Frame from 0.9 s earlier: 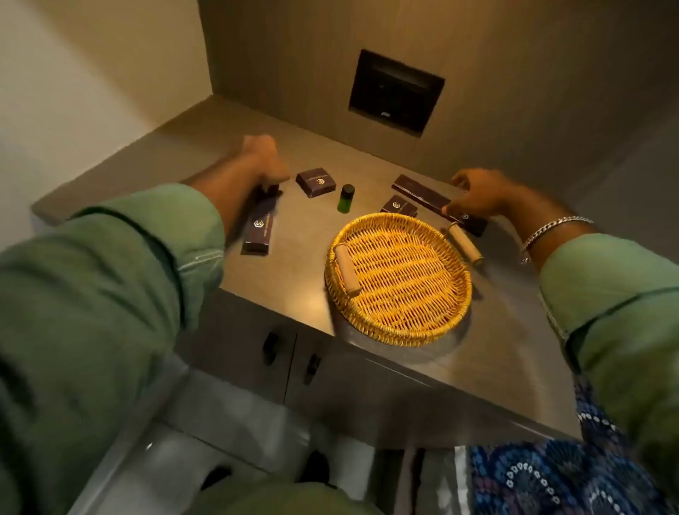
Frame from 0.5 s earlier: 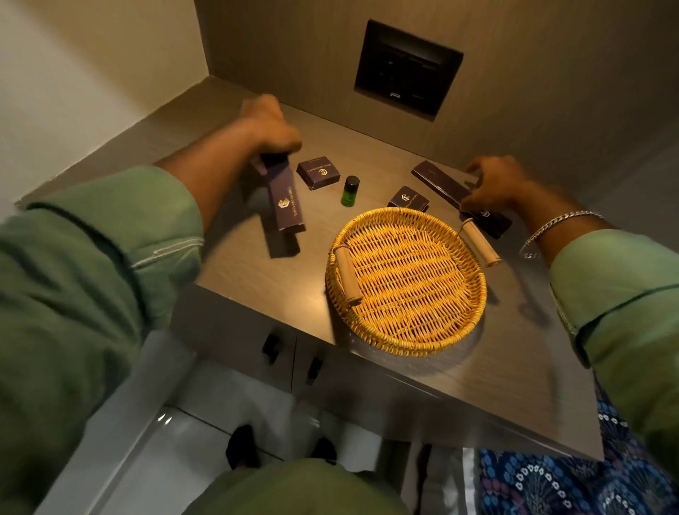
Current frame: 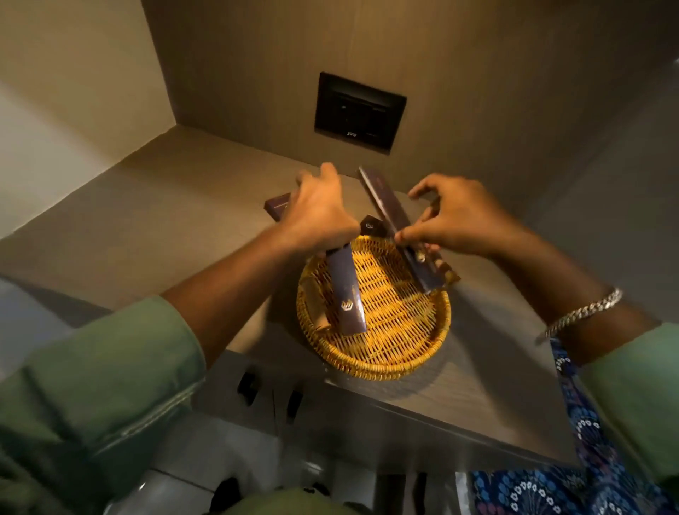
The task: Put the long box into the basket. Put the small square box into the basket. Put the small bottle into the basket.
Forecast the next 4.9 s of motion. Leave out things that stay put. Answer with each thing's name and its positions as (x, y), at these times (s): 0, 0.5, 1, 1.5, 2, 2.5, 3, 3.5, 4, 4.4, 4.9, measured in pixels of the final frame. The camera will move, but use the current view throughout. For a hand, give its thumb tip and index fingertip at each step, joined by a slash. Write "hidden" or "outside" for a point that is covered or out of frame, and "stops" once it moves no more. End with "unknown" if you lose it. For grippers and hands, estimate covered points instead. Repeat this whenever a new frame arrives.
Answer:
long dark purple box: (343, 278) (332, 300) (327, 294) stops
long dark purple box: (399, 227) (399, 268) (404, 275) stops
small square dark purple box: (280, 206) (280, 206) (290, 208) (319, 173) (373, 287) (378, 294) (379, 304) stops
small square dark purple box: (373, 227) (373, 227) (373, 227) (366, 230) (409, 205) (392, 332) (400, 344) stops
small green bottle with black cap: (317, 223) (317, 223) (317, 223) (317, 223) (317, 223) (317, 223) (317, 223) (317, 223) (318, 225) (323, 221) (363, 269)
left hand: (352, 229)/(335, 179) (346, 252)/(306, 213) (295, 203)/(299, 179) (327, 187)/(321, 145) (385, 298)/(376, 276) (380, 296)/(383, 286) (380, 307)/(392, 281) (330, 183)/(328, 167) (327, 208)/(328, 213) (334, 213)/(335, 209) (372, 266)/(379, 255)
right hand: (396, 246)/(406, 201) (386, 280)/(401, 251) (396, 201)/(405, 196) (360, 216)/(380, 216) (397, 203)/(410, 192) (373, 334)/(386, 318) (384, 341)/(399, 334) (437, 282)/(437, 278) (441, 274)/(443, 263) (442, 275)/(444, 261) (447, 279)/(450, 260)

